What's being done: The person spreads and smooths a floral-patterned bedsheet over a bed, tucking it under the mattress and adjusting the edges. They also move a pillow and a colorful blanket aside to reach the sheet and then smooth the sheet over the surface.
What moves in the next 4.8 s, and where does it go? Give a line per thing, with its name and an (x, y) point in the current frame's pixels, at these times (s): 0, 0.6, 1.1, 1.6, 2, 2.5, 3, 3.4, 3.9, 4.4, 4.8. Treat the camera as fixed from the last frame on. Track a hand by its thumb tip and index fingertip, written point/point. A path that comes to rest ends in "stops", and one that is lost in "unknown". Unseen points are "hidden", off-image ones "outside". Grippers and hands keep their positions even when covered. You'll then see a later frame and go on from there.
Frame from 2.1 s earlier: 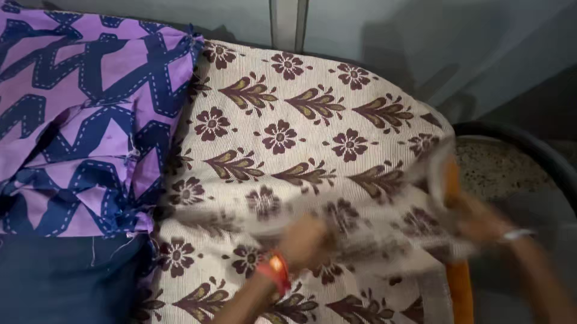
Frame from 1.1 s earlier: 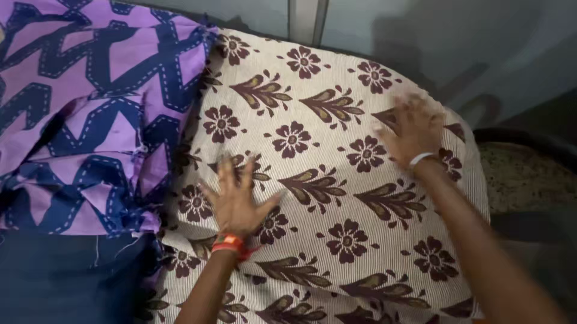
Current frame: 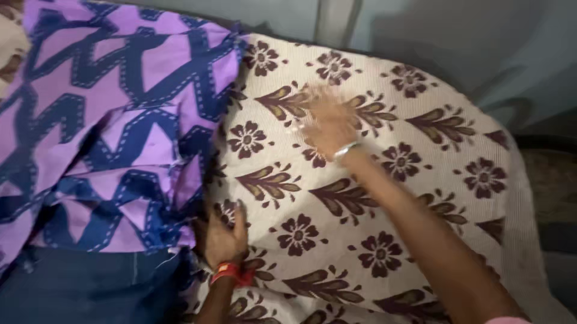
floral-patterned bedsheet: (325, 229) (334, 246) (334, 247) (329, 250) (350, 281) (349, 291) (359, 301) (354, 302) outside outside outside
left hand: (242, 206)/(206, 197) (248, 215)/(212, 201) (344, 193)/(327, 154) (312, 194)/(286, 154) (318, 269)/(282, 209) outside/(299, 281) outside/(293, 257) outside/(294, 255) outside outside outside
right hand: (298, 135)/(304, 96) (430, 204)/(456, 170) (339, 163)/(341, 128) (371, 125)/(386, 92) (378, 266)/(401, 214) outside/(413, 286) outside/(416, 291) outside/(410, 286) outside outside outside

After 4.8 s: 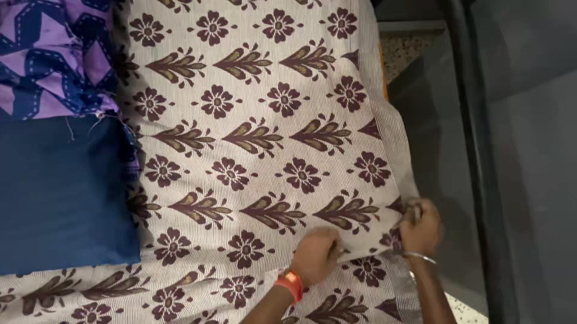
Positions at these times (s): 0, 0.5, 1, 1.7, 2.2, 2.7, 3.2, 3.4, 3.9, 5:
floral-patterned bedsheet: (252, 144) (249, 146) (250, 152) (241, 161) (235, 174) (225, 193) (223, 203) (218, 208) (220, 205) (221, 214)
left hand: (337, 249)/(335, 248) (334, 267)/(338, 264) (334, 237)/(329, 245) (309, 231)/(289, 187) (305, 235)/(283, 196) (303, 295)/(290, 270) (288, 264)/(292, 256) (303, 306)/(299, 302) (324, 279)/(293, 217) (309, 317)/(289, 271)
right hand: (411, 210)/(416, 202) (406, 104)/(413, 98) (392, 151)/(395, 149) (341, 178)/(350, 150) (333, 199)/(350, 166) (342, 279)/(356, 264) (355, 261)/(352, 237) (365, 303)/(361, 282) (319, 218)/(338, 184) (340, 314)/(360, 284)

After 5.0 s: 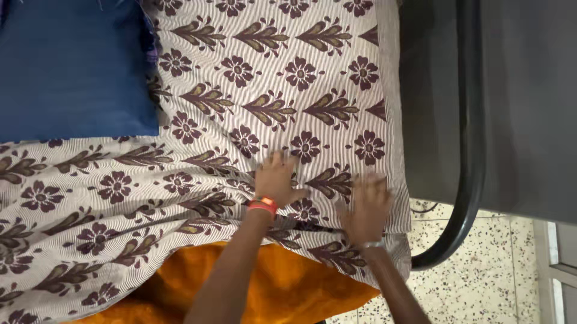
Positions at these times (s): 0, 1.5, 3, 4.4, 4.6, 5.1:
floral-patterned bedsheet: (239, 99) (236, 132) (235, 182) (225, 197) (223, 197) (205, 210)
left hand: (309, 197)/(295, 162) (339, 257)/(330, 245) (326, 276)/(315, 264) (320, 309)/(312, 310) outside (271, 314)/(264, 296)
right hand: (336, 197)/(356, 174) (333, 216)/(345, 177) (385, 259)/(391, 250) (346, 293)/(348, 286) (356, 291)/(358, 288) outside/(325, 275)

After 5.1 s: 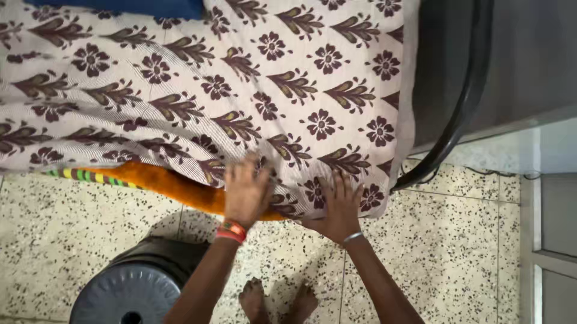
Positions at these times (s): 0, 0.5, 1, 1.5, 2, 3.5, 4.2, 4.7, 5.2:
floral-patterned bedsheet: (230, 76) (227, 77) (226, 80) (225, 85) (220, 87) (233, 78) (194, 75) stops
orange plush blanket: (185, 191) (245, 197) (142, 193) (142, 193) (142, 193) (142, 193) (313, 168) (318, 160) (310, 168)
left hand: (271, 184)/(268, 164) (235, 191)/(224, 185) (219, 161)/(234, 150) (226, 210)/(234, 205) (219, 206)/(220, 198) (226, 141)/(241, 132) (281, 218)/(283, 214) (272, 213)/(277, 191) (283, 244)/(280, 235)
right hand: (302, 220)/(324, 175) (334, 174)/(334, 181) (342, 163)/(340, 180) (314, 188)/(328, 175) (316, 213)/(319, 181) (365, 177)/(369, 175) (372, 198)/(384, 209) (403, 160)/(416, 155) (395, 219)/(391, 217)

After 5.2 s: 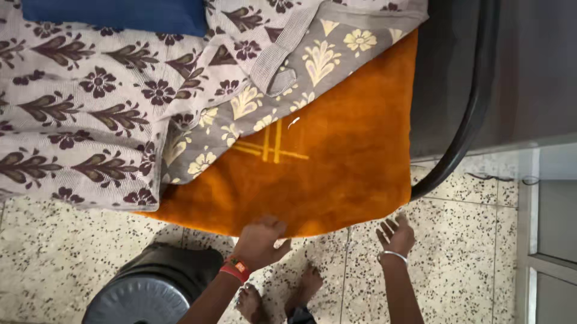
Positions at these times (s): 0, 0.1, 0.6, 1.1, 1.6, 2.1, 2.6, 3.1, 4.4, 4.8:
floral-patterned bedsheet: (180, 79) (180, 79) (180, 79) (180, 79) (180, 79) (187, 74) (214, 75) (217, 79) (219, 64) (216, 61)
left hand: (283, 245)/(280, 237) (290, 222)/(283, 214) (290, 213)/(279, 180) (293, 216)/(277, 178) (275, 143)/(262, 123) (253, 95)/(249, 90) (349, 206)/(352, 198) (351, 242)/(352, 243) (229, 153)/(203, 138) (195, 159)/(190, 157)
right hand: (397, 214)/(393, 212) (397, 199)/(394, 199) (408, 214)/(416, 212) (334, 176)/(361, 155) (329, 179)/(336, 159) (329, 179)/(335, 159) (344, 182)/(351, 172) (399, 168)/(398, 166) (331, 138)/(351, 112) (334, 141)/(353, 117)

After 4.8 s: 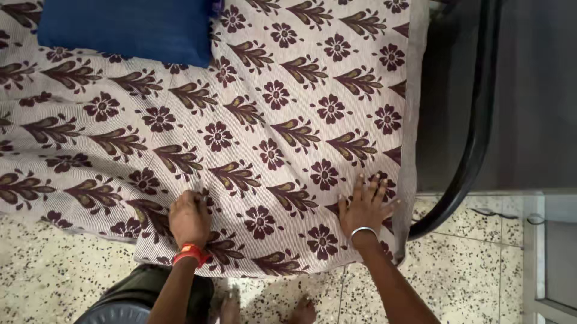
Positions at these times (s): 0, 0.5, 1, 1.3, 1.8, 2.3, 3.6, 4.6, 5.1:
floral-patterned bedsheet: (234, 117) (218, 125) (219, 121) (217, 118) (221, 119) (222, 120) (218, 125) (208, 113) (201, 109)
left hand: (202, 202)/(197, 200) (199, 216)/(198, 215) (195, 206)/(163, 191) (182, 205)/(125, 195) (144, 223)/(127, 226) (80, 228)/(84, 228) (122, 210)/(115, 206) (116, 192)/(67, 216) (117, 191)/(82, 230)
right hand: (342, 195)/(363, 173) (350, 198)/(370, 178) (266, 216)/(290, 195) (265, 217)/(287, 195) (265, 216)/(287, 194) (271, 217)/(288, 196) (272, 221)/(287, 197) (206, 167)/(229, 140) (192, 191)/(222, 142)

